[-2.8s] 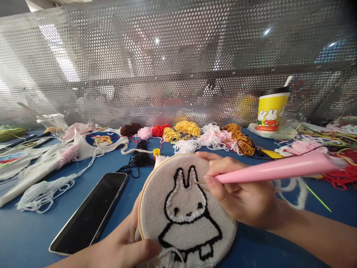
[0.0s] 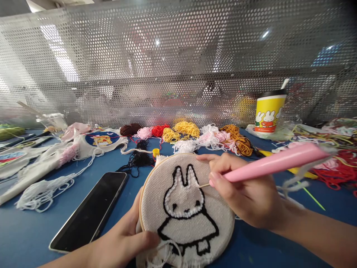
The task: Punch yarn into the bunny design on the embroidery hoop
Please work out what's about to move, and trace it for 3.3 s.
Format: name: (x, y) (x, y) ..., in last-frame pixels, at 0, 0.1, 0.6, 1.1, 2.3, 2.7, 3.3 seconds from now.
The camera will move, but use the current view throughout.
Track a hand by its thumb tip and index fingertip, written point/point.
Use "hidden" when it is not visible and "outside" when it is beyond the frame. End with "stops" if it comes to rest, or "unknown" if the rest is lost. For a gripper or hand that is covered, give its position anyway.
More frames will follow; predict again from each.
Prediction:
pink punch needle: (271, 165) (265, 173) (241, 212) (223, 207) (259, 184) (240, 203) (230, 199)
right hand: (209, 178)/(219, 191) (205, 179)/(215, 193) (196, 188)/(204, 199) (192, 188)/(197, 196) (205, 181)/(221, 194) (198, 188)/(208, 199) (205, 192)/(208, 200)

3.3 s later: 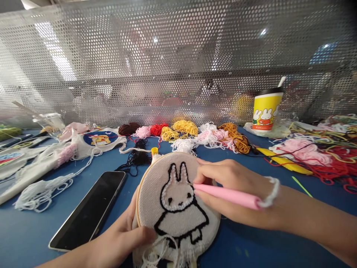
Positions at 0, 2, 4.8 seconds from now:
embroidery hoop with bunny design: (178, 208) hidden (180, 223)
pink punch needle: (226, 195) (308, 229) (272, 242)
right hand: (202, 189)/(205, 197) (247, 222)/(233, 211) (218, 223)/(216, 227)

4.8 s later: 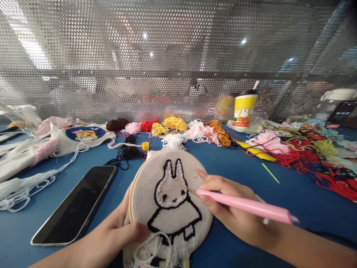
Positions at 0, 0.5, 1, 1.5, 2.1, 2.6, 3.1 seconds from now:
pink punch needle: (243, 204) (259, 236) (223, 240) (262, 175) (250, 186) (249, 222) (238, 230)
right hand: (203, 197)/(201, 200) (207, 201)/(205, 208) (197, 205)/(187, 200) (218, 182)/(214, 189) (208, 190)/(204, 193) (200, 204)/(201, 208) (196, 203)/(194, 202)

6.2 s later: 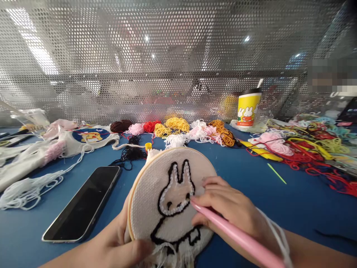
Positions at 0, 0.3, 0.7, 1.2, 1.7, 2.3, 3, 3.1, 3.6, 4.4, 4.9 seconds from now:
pink punch needle: (234, 234) (218, 239) (248, 221) (270, 204) (274, 201) (254, 220) (231, 242) (249, 239) (272, 195) (259, 226) (246, 219)
right hand: (193, 217)/(194, 211) (199, 207)/(186, 209) (205, 203)/(206, 211) (211, 198)/(217, 205) (214, 198)/(219, 204) (205, 203)/(207, 213) (191, 214)/(190, 213) (196, 212)/(197, 216) (214, 194)/(221, 206) (200, 212)/(204, 218) (205, 216)/(197, 215)

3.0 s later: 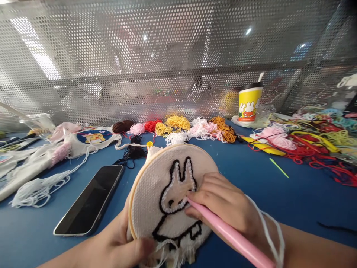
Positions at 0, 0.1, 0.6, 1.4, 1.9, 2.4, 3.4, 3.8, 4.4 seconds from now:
embroidery hoop with bunny design: (174, 201) (174, 201) (177, 200) (176, 200) (175, 201) (180, 206) (188, 202) stops
pink punch needle: (229, 232) (245, 229) (268, 187) (255, 216) (242, 210) (225, 221) (276, 202) (272, 196) (270, 205)
left hand: (160, 242)/(167, 203) (160, 236)/(164, 200) (161, 224)/(171, 204) (160, 227)/(160, 193) (160, 234)/(163, 200) (169, 244)/(183, 254) (167, 220)/(163, 183) (167, 220)/(160, 178) (168, 220)/(159, 177)
right hand: (190, 207)/(190, 207) (195, 205)/(196, 209) (213, 188)/(219, 199) (199, 205)/(203, 211) (204, 209)/(196, 208) (196, 212)/(193, 210) (228, 203)/(232, 202) (234, 198)/(234, 200) (221, 207)/(222, 205)

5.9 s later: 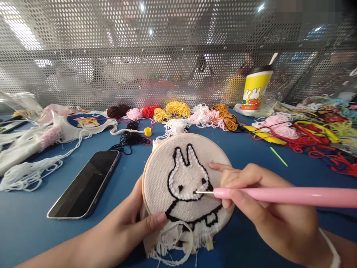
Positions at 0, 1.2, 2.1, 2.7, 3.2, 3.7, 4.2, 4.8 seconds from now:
pink punch needle: (286, 196) (277, 226) (198, 239) (212, 243) (296, 199) (287, 212) (276, 214) (282, 206)
left hand: (167, 205)/(159, 163) (169, 211)/(160, 163) (169, 235)/(165, 170) (172, 239)/(173, 178) (170, 209)/(159, 165) (171, 212)/(161, 167) (170, 217)/(160, 166) (168, 215)/(160, 167)
right hand: (227, 195)/(226, 198) (210, 204)/(211, 209) (201, 213)/(188, 214) (204, 214)/(190, 215) (223, 197)/(225, 200) (215, 201)/(218, 204) (207, 206)/(208, 210) (211, 202)/(211, 205)

